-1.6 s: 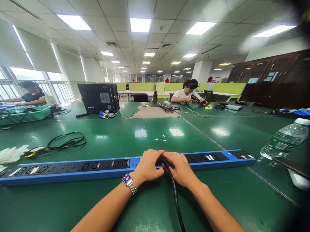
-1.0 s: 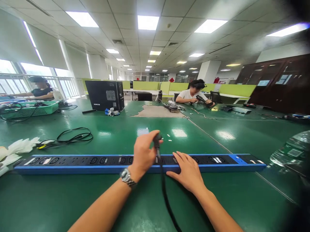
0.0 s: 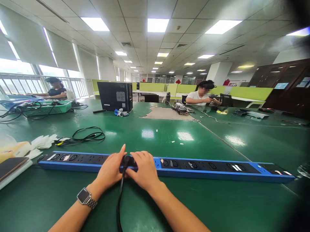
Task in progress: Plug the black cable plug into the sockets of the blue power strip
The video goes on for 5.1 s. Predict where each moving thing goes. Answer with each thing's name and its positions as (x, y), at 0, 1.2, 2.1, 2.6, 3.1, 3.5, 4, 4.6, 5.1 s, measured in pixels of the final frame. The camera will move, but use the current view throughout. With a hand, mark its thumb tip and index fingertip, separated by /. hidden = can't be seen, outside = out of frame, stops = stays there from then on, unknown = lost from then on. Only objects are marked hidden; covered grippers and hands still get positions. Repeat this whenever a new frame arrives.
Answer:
black power cable plug: (127, 160) (158, 164) (125, 161) (126, 160) (186, 160) (187, 164) (190, 168) (157, 163) (157, 163)
left hand: (126, 169)/(125, 144) (142, 170)/(142, 152) (128, 162)/(130, 155) (124, 167)/(126, 144) (129, 170)/(126, 145) (135, 168)/(133, 147) (188, 165)/(192, 159) (157, 163)/(161, 156) (154, 169)/(159, 154)
right hand: (128, 168)/(129, 156) (155, 168)/(155, 155) (158, 171)/(160, 157) (126, 167)/(128, 155) (180, 159)/(180, 153) (184, 166)/(182, 159) (184, 174)/(188, 159) (183, 174)/(187, 159) (162, 169)/(162, 154)

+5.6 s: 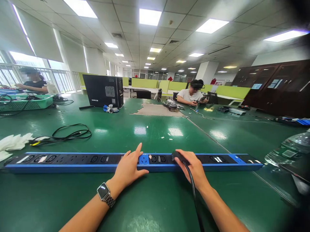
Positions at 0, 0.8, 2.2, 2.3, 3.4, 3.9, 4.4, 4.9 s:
black power cable plug: (177, 156) (177, 163) (113, 160) (113, 158) (174, 159) (172, 149) (143, 158) (147, 160)
left hand: (146, 171)/(143, 143) (174, 165)/(178, 155) (114, 163)/(119, 149) (114, 166)/(117, 146) (133, 164)/(135, 149) (166, 148)/(172, 141) (141, 159)/(148, 152) (141, 164)/(147, 149)
right hand: (176, 155)/(175, 149) (173, 168)/(175, 153) (131, 166)/(133, 152) (123, 166)/(125, 152) (172, 162)/(172, 152) (170, 167)/(174, 153) (168, 166)/(172, 152) (147, 166)/(145, 149)

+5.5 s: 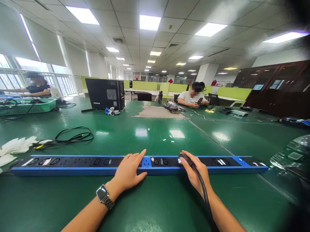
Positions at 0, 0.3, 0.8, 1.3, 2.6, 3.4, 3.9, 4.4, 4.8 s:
black power cable plug: (184, 157) (177, 159) (178, 163) (159, 147) (147, 161) (178, 160) (177, 161) (156, 150) (109, 161)
left hand: (144, 172)/(147, 149) (144, 171)/(147, 151) (164, 170)/(166, 156) (158, 150)/(161, 142) (144, 173)/(142, 155) (142, 172)/(141, 155) (162, 171)/(161, 155) (157, 151)/(158, 141) (117, 161)/(119, 151)
right hand: (181, 157)/(181, 151) (175, 159)/(174, 153) (172, 166)/(177, 152) (173, 172)/(178, 155) (151, 162)/(149, 156) (174, 161)/(173, 156) (177, 172)/(181, 155) stops

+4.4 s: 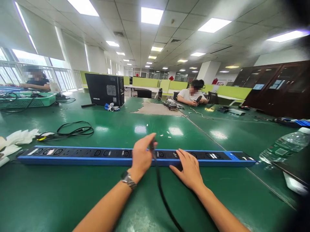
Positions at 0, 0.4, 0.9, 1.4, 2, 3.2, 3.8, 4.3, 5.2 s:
black power cable plug: (152, 144) (109, 154) (115, 152) (113, 149) (111, 151) (120, 144) (172, 153) (172, 155) (140, 147)
left hand: (153, 145)/(154, 136) (116, 153)/(118, 145) (117, 154)/(122, 147) (117, 150)/(120, 144) (117, 152)/(120, 145) (113, 161)/(112, 144) (115, 163)/(113, 149) (158, 161)/(158, 149) (143, 147)/(144, 141)
right hand: (172, 165)/(176, 152) (172, 165)/(176, 152) (171, 164)/(176, 152) (170, 164)/(175, 152) (171, 164)/(175, 152) (119, 146)/(117, 138) (170, 154)/(168, 149) (170, 159)/(170, 148) (169, 163)/(170, 151)

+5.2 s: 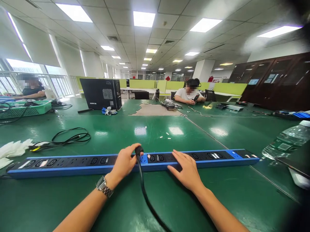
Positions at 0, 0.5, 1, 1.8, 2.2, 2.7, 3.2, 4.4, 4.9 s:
black power cable plug: (139, 151) (144, 158) (173, 149) (174, 156) (174, 158) (147, 148) (111, 159) (143, 158) (122, 150)
left hand: (142, 151)/(142, 145) (142, 162)/(145, 149) (140, 170)/(139, 154) (150, 167)/(148, 154) (165, 165)/(164, 151) (148, 147)/(148, 139) (115, 160)/(118, 152) (125, 166)/(124, 149) (121, 154)/(125, 144)
right hand: (169, 166)/(170, 153) (153, 165)/(154, 151) (170, 150)/(169, 145) (171, 157)/(170, 152) (170, 162)/(172, 150) (172, 167)/(175, 152) (164, 165)/(168, 151) (145, 162)/(141, 154) (144, 170)/(148, 151)

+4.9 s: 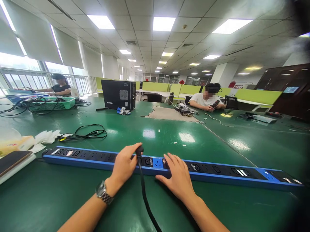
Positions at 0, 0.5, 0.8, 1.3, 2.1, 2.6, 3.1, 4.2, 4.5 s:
black power cable plug: (139, 151) (129, 158) (130, 160) (145, 149) (190, 165) (192, 166) (154, 159) (193, 164) (188, 164)
left hand: (138, 154)/(142, 146) (129, 160)/(134, 153) (125, 163)/(133, 153) (128, 168)/(128, 147) (134, 164)/(132, 151) (191, 170)/(193, 162) (152, 161)/(157, 154) (158, 171)/(158, 160) (168, 170)/(167, 157)
right hand: (158, 174)/(163, 156) (149, 170)/(152, 155) (133, 167)/(136, 153) (145, 155)/(146, 144) (186, 165)/(184, 158) (185, 173)/(192, 162) (183, 173)/(192, 161) (190, 165)/(187, 159) (185, 165)/(183, 158)

